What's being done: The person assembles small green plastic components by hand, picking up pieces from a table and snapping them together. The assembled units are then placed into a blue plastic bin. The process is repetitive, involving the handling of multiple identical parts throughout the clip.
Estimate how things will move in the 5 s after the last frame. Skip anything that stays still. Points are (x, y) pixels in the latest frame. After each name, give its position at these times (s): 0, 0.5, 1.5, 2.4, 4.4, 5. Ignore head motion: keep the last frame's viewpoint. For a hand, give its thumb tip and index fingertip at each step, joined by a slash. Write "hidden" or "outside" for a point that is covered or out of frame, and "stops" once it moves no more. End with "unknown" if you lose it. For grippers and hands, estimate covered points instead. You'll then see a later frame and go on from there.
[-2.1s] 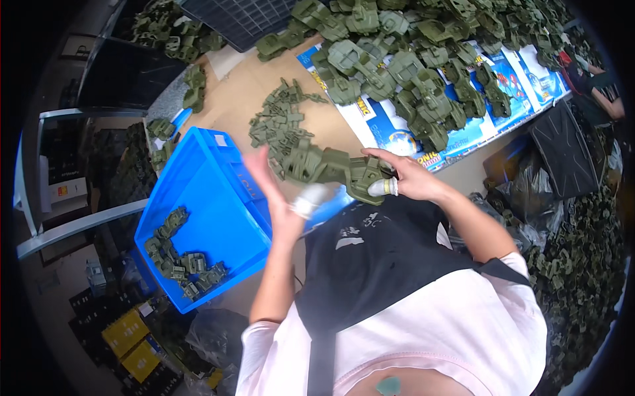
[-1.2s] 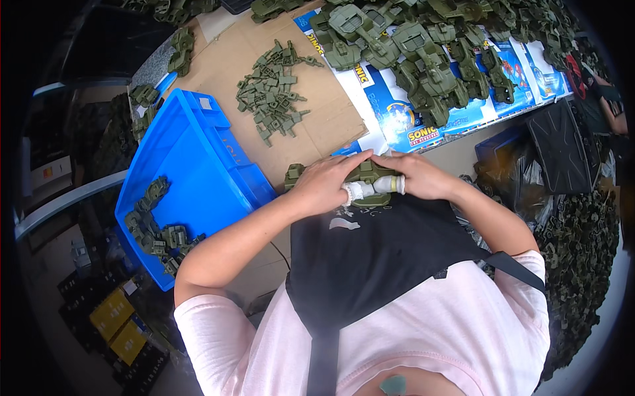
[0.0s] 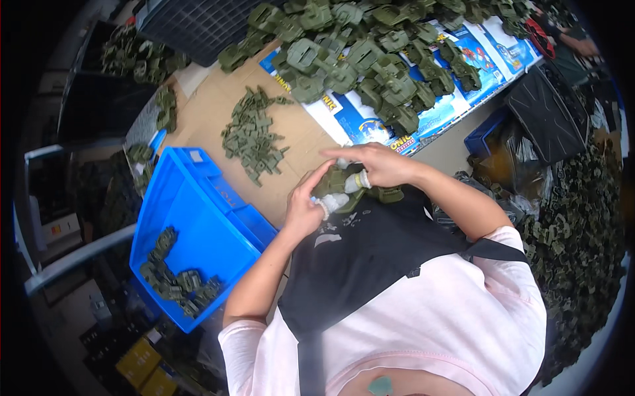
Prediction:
blue plastic bin: (196, 236) (196, 236) (196, 236) (196, 236) (126, 318) (141, 282)
green toy vehicle body: (355, 185) (360, 156) (446, 86) hidden hidden hidden
green toy vehicle body: hidden hidden hidden hidden (175, 307) (229, 268)
left hand: (340, 200)/(331, 162) (353, 160)/(331, 124) (425, 96)/(396, 47) (214, 334)/(217, 353) unknown
right hand: (350, 190)/(321, 155) (380, 155)/(396, 98) (468, 120)/(474, 84) outside (220, 179)/(214, 164) (221, 204)/(198, 192)

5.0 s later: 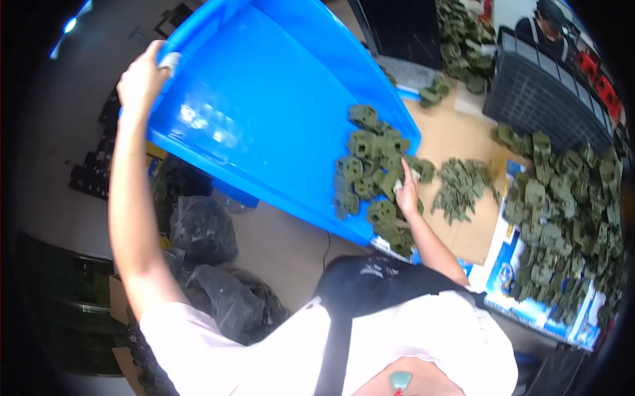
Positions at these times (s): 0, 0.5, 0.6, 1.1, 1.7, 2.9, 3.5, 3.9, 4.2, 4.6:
blue plastic bin: (278, 124) (285, 139) stops
green toy vehicle body: (390, 173) (433, 187) (446, 190) (478, 246) (434, 214) (447, 257) (445, 264) (444, 257) stops
small green toy gun piece: hidden hidden hidden hidden hidden (474, 251) (468, 255) (465, 247) (464, 242) (461, 244)
left hand: (170, 61)/(161, 45) (385, 208)/(377, 157) (424, 221)/(407, 165) (480, 250)/(466, 191) (428, 206)/(440, 208) (461, 246)/(461, 242) (464, 266)/(467, 253) (459, 260)/(463, 244) (458, 254)/(460, 240) (456, 255)/(457, 243)
right hand: (399, 184)/(404, 160) (444, 182)/(453, 163) (463, 191)/(482, 171) (471, 271)/(497, 236) (496, 249)/(502, 225) (486, 265)/(481, 248) (478, 268)/(473, 256) (478, 259)/(471, 246) (477, 252)/(470, 241) (474, 251)/(465, 241)

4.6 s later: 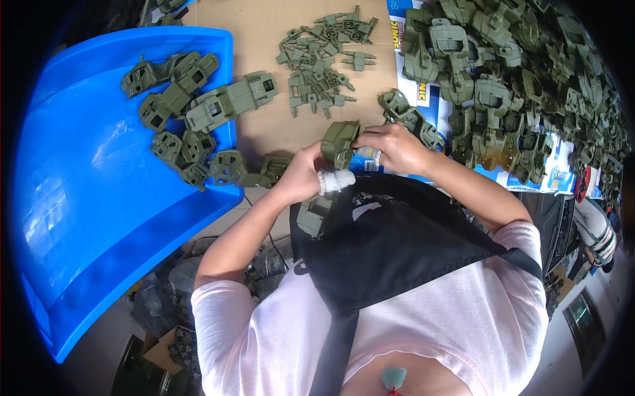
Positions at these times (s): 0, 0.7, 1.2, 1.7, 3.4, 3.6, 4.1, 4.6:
green toy vehicle body: (329, 176) (291, 150) (341, 163) (353, 169) (360, 142) (379, 200) (388, 203) (397, 204)
small green toy gun piece: hidden (352, 101) (362, 181) (360, 199) hidden hidden hidden hidden
left hand: (349, 175)/(345, 151) (277, 130)/(296, 124) (333, 128)/(347, 127) (361, 137)/(371, 137) (349, 152)/(323, 107) (372, 210)/(408, 174) (375, 214)/(412, 173) (367, 214)/(381, 168)
right hand: (377, 151)/(357, 143) (367, 111)/(373, 105) (395, 186)/(371, 178) (391, 202)/(369, 198) (394, 186)/(398, 150) (406, 220)/(409, 178) (414, 219)/(415, 187) (374, 221)/(386, 173)

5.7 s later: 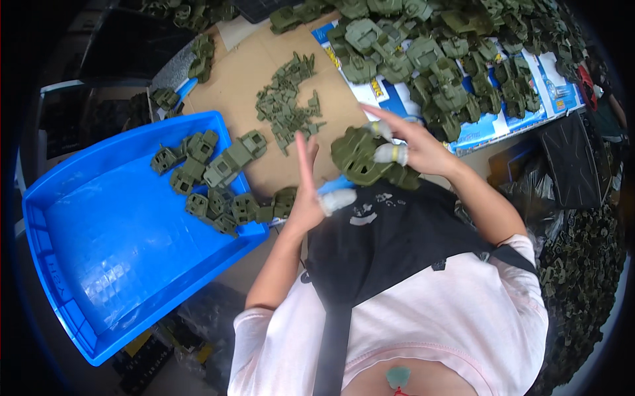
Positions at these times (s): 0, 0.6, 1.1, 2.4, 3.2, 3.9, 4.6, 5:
green toy vehicle body: (373, 160) (406, 165) (442, 153) hidden hidden hidden hidden hidden
green toy vehicle body: (264, 208) (264, 208) (264, 208) (264, 208) (246, 215) (305, 181) (241, 180) (262, 169)
left hand: (356, 193)/(311, 137) (390, 172)/(392, 149) (414, 177)/(408, 120) (388, 210)/(395, 184) (273, 215)/(267, 203) (329, 200)/(292, 164) (278, 186)/(282, 156) (326, 206)/(322, 164)
right hand: (375, 158)/(363, 107) (427, 175)/(421, 133) (469, 177)/(474, 138) (390, 151)/(382, 128) (295, 210)/(274, 188) (351, 197)/(338, 155) (347, 160)/(340, 123) (307, 182)/(301, 132)

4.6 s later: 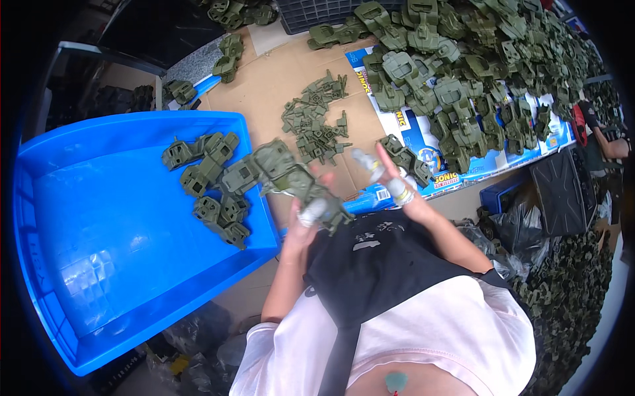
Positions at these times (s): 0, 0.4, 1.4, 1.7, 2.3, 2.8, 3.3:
green toy vehicle body: (301, 186) (334, 175) (271, 152) (319, 184) (337, 209) (336, 209) (297, 184)
small green toy gun piece: hidden hidden (360, 113) (351, 146) (357, 169) (355, 177) hidden
left hand: (315, 199)/(316, 170) (361, 223)/(356, 183) (271, 166)/(301, 151) (310, 188)/(325, 159) (348, 205)/(348, 169) (352, 215)/(347, 181) (296, 178)/(304, 174)
right hand: (391, 182)/(379, 147) (357, 198)/(348, 149) (359, 126)/(360, 120) (376, 164)/(357, 150) (384, 182)/(368, 171) (379, 181)/(360, 176) (340, 142)/(337, 134)

